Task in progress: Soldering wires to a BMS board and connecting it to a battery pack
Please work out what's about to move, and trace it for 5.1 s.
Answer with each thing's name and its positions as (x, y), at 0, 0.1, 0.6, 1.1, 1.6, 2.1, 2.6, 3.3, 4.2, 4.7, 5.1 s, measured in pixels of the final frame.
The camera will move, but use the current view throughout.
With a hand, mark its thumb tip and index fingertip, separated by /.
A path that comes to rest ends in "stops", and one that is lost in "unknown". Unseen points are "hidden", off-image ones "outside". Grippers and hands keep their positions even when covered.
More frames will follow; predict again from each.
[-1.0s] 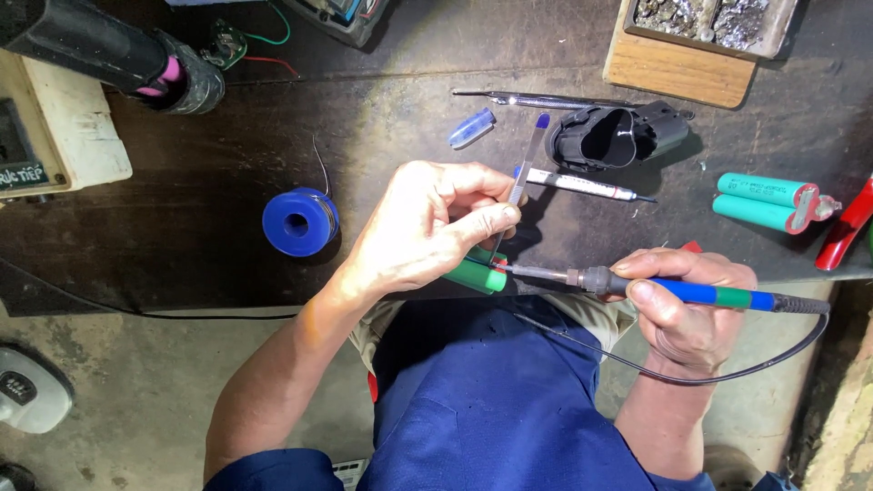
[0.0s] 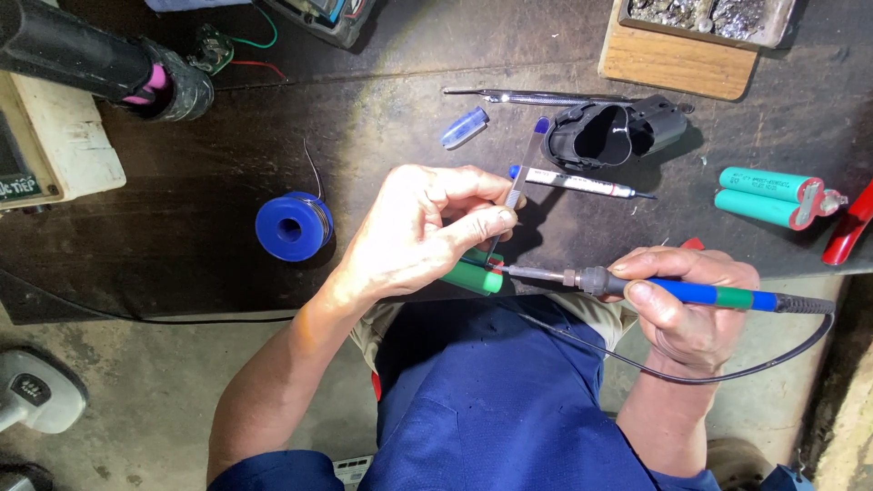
blue-handled soldering iron: (648, 288) (648, 288) (658, 288) (675, 288) (686, 288) (684, 288) (683, 287) (681, 285) (681, 286) (685, 289) (665, 284)
metal tweezers with blue end: (517, 190) (517, 190) (517, 193) (515, 195) (524, 192) (526, 195) (526, 195) (529, 193) (526, 192) (454, 142) (434, 114)
left hand: (510, 220)/(519, 216) (510, 219)/(519, 216) (516, 218)/(523, 217) (516, 217)/(525, 214) (513, 221)/(521, 213) (513, 221)/(520, 213) (513, 220)/(521, 210) (511, 220)/(511, 226) (513, 221)/(518, 219) (468, 178)/(471, 162) (437, 154)/(431, 135)
right hand: (632, 286)/(629, 266) (633, 286)/(630, 266) (652, 289)/(639, 264) (681, 293)/(663, 269) (700, 295)/(675, 271) (703, 295)/(680, 272) (702, 295)/(680, 272) (696, 294)/(682, 271) (699, 294)/(681, 271) (707, 294)/(692, 280) (689, 303)/(672, 282)

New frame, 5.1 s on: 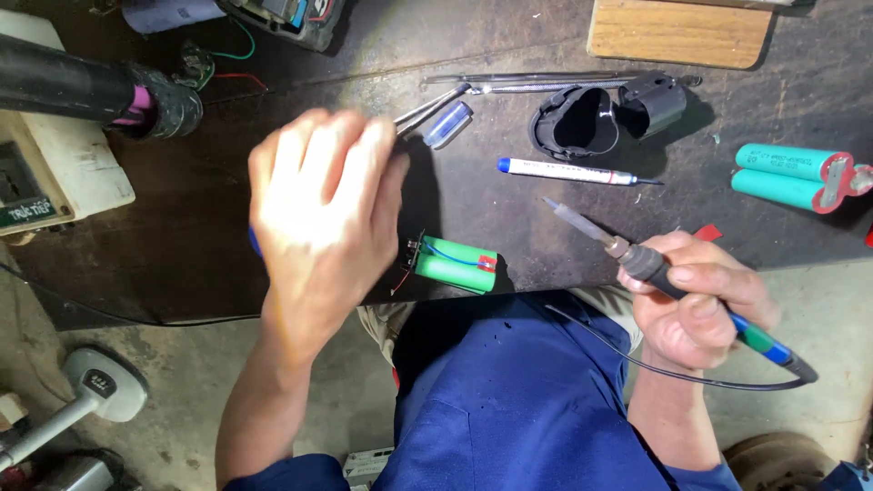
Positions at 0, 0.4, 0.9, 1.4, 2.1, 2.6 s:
blue-handled soldering iron: (668, 282) (643, 291) (538, 289) (509, 272) (549, 304) (525, 299)
metal tweezers with blue end: (416, 115) (399, 127) stops
green battery pack with BMS board: (454, 265) (458, 262) (448, 268) (449, 270) (429, 292) (435, 295)
left hand: (406, 159)/(396, 140) (452, 270)/(444, 264) (441, 268)/(441, 271) (440, 284)/(453, 277) (433, 301)/(428, 261) (451, 322)/(424, 271)
right hand: (694, 302)/(677, 279) (675, 324)/(652, 304) (497, 296)/(525, 291) (475, 289)/(489, 270) (497, 322)/(536, 299) (478, 313)/(512, 298)

